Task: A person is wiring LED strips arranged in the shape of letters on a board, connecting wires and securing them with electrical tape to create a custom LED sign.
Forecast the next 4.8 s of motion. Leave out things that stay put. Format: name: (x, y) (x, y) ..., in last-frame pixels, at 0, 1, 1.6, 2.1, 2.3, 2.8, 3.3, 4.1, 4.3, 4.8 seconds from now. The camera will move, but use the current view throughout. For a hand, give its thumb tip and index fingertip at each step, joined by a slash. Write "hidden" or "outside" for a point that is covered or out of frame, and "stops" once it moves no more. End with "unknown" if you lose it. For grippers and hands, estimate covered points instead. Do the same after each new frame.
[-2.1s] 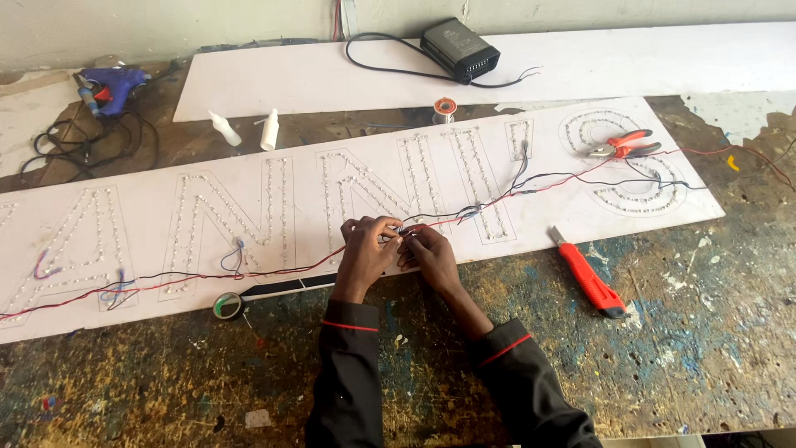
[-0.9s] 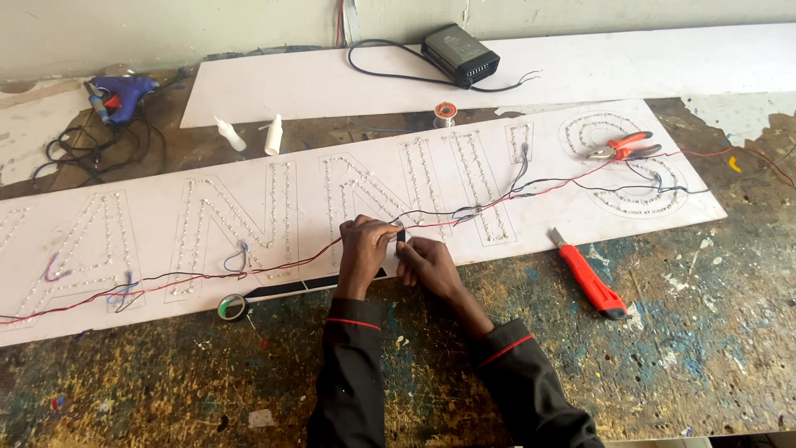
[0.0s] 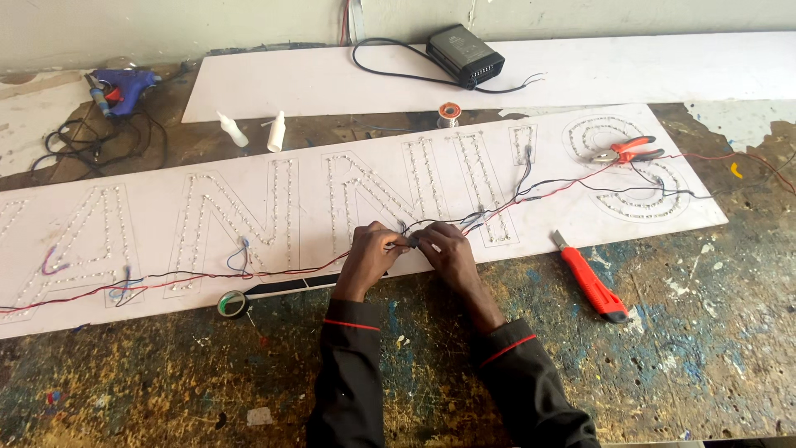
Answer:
right hand: (416, 239)/(411, 236) (413, 234)/(417, 232) (429, 239)/(421, 221) (417, 249)/(413, 243) (417, 240)/(416, 238) (420, 230)/(420, 229) (420, 233)/(422, 231) (431, 243)/(419, 237) stops

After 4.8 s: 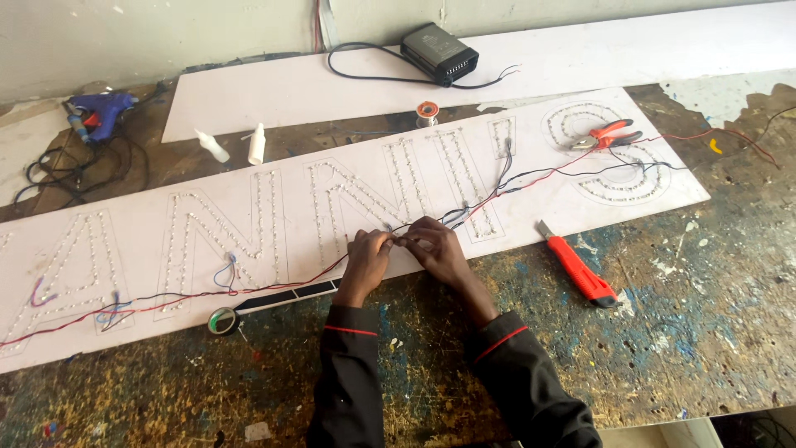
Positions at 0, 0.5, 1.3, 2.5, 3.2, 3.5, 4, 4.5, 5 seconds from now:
left hand: (389, 239)/(399, 241) (396, 250)/(405, 250) (401, 243)/(405, 242) (393, 233)/(403, 229) (403, 247)/(407, 230) (408, 245)/(408, 235) (401, 239)/(405, 237) (395, 240)/(401, 243) (397, 247)/(401, 250)
right hand: (403, 241)/(401, 240) (403, 236)/(406, 237) (404, 233)/(407, 230) (403, 238)/(403, 236) (406, 230)/(409, 231) (408, 230)/(410, 230) (419, 239)/(408, 229) (404, 248)/(403, 237) (405, 241)/(408, 243)

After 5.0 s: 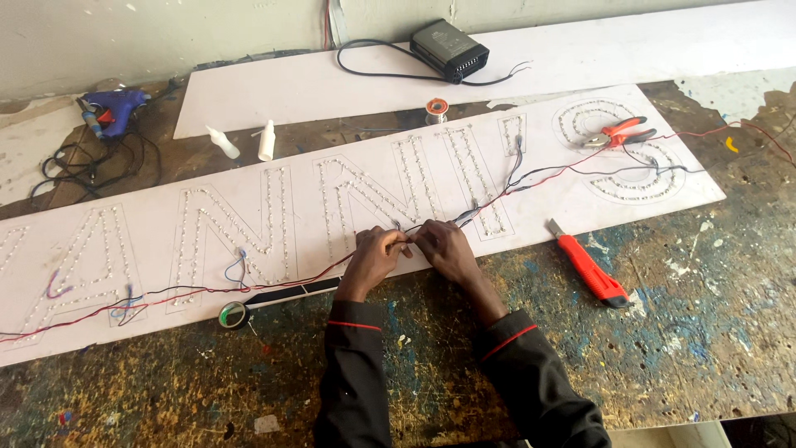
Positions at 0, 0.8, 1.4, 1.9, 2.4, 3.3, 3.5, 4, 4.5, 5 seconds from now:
left hand: (405, 243)/(409, 247) (412, 239)/(413, 232) (403, 237)/(408, 246) (403, 242)/(407, 243) (401, 244)/(406, 226) (401, 247)/(405, 228) (401, 244)/(405, 237) (393, 243)/(402, 227) (402, 245)/(399, 242) (398, 241)/(394, 243)
right hand: (413, 237)/(416, 240) (425, 227)/(422, 217) (415, 237)/(411, 230) (415, 236)/(413, 235) (413, 236)/(411, 230) (421, 236)/(413, 229) (416, 238)/(412, 232) (421, 230)/(412, 223) (413, 240)/(411, 236) (416, 239)/(407, 227)

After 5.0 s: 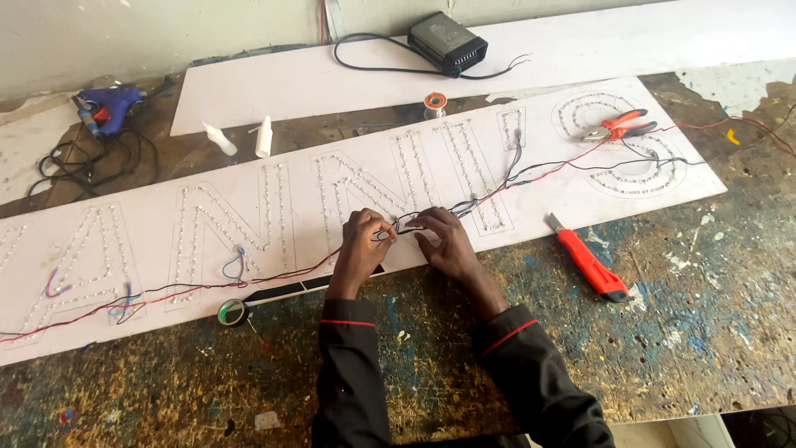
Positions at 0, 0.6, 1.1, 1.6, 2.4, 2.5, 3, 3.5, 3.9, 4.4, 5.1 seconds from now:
piece of black electrical tape: (377, 269) (377, 269) (377, 269) (377, 269) hidden hidden hidden (375, 265) (356, 274) (340, 279) (406, 222)
left hand: (397, 239)/(392, 241) (374, 228)/(375, 226) (394, 270)/(374, 254) (385, 264)/(371, 254) (381, 268)/(379, 266) (380, 269)/(379, 266) (385, 270)/(381, 266) (386, 271)/(381, 270) (369, 264)/(364, 265) (357, 259)/(359, 260) (385, 221)/(394, 222)
right hand: (414, 236)/(406, 225) (397, 245)/(398, 242) (395, 255)/(397, 250) (398, 251)/(396, 245) (399, 248)/(396, 243) (398, 247)/(396, 242) (399, 247)/(397, 242) (400, 248)/(397, 243) (399, 248)/(397, 242) (401, 246)/(398, 241) (416, 223)/(413, 230)

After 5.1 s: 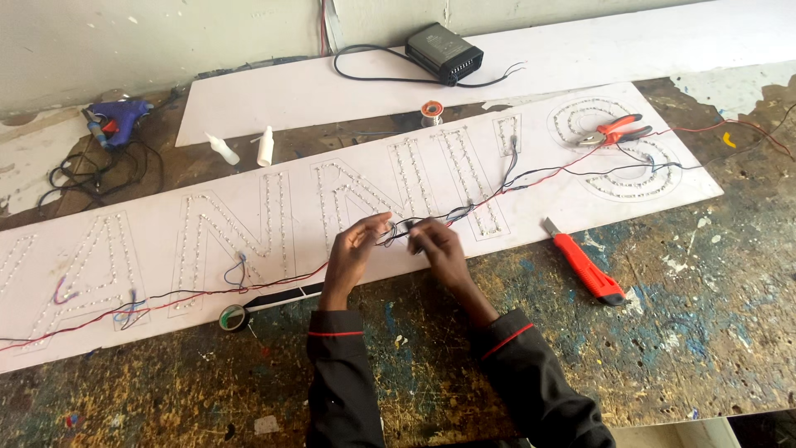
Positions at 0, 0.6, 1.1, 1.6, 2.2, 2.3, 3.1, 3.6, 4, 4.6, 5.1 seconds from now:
piece of black electrical tape: (399, 229) (408, 228) (424, 213) (409, 223) (396, 232) (396, 233) (397, 234) (395, 236) (404, 249) (404, 245) (404, 240)
left hand: (382, 228)/(390, 229) (387, 228)/(385, 233) (385, 232)/(388, 235) (391, 232)/(391, 234) (392, 238)/(389, 229) (389, 238)/(389, 228) (390, 236)/(395, 232) (385, 235)/(393, 234) (390, 238)/(397, 241) (397, 247)/(404, 247) (399, 253)/(394, 236)
right hand: (413, 230)/(410, 236) (409, 228)/(401, 234) (426, 214)/(416, 220) (410, 226)/(409, 226) (397, 237)/(398, 236) (398, 236)/(398, 235) (399, 239)/(396, 236) (396, 242)/(399, 254) (421, 232)/(409, 231) (406, 241)/(406, 237) (405, 235)/(405, 233)

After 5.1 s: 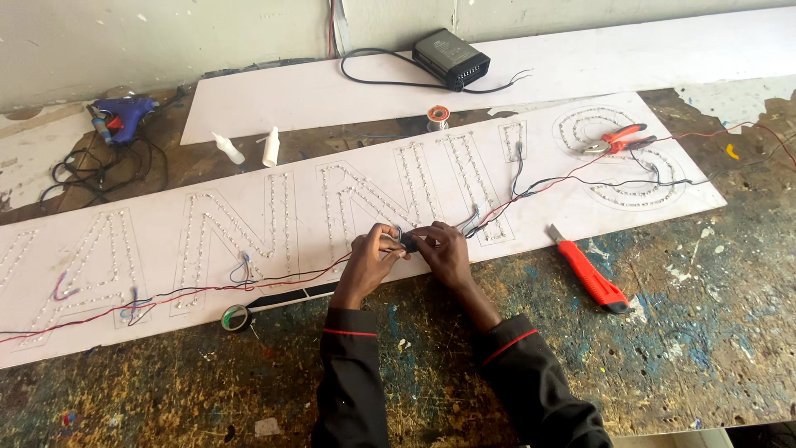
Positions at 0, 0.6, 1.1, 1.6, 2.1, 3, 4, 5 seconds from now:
piece of black electrical tape: (409, 241) (415, 236) (413, 248) (405, 258) (414, 238) stops
left hand: (404, 254)/(399, 238) (410, 251)/(414, 249) (407, 247)/(412, 245) (400, 245)/(408, 249) (401, 247)/(407, 256) (409, 247)/(415, 253) (405, 240)/(412, 240) (411, 242)/(420, 238)
right hand: (410, 237)/(410, 234) (414, 234)/(415, 232) (424, 246)/(410, 225) (406, 253)/(403, 249) (413, 231)/(414, 238) (417, 231)/(417, 231) (428, 238)/(413, 227) (412, 230)/(413, 228)

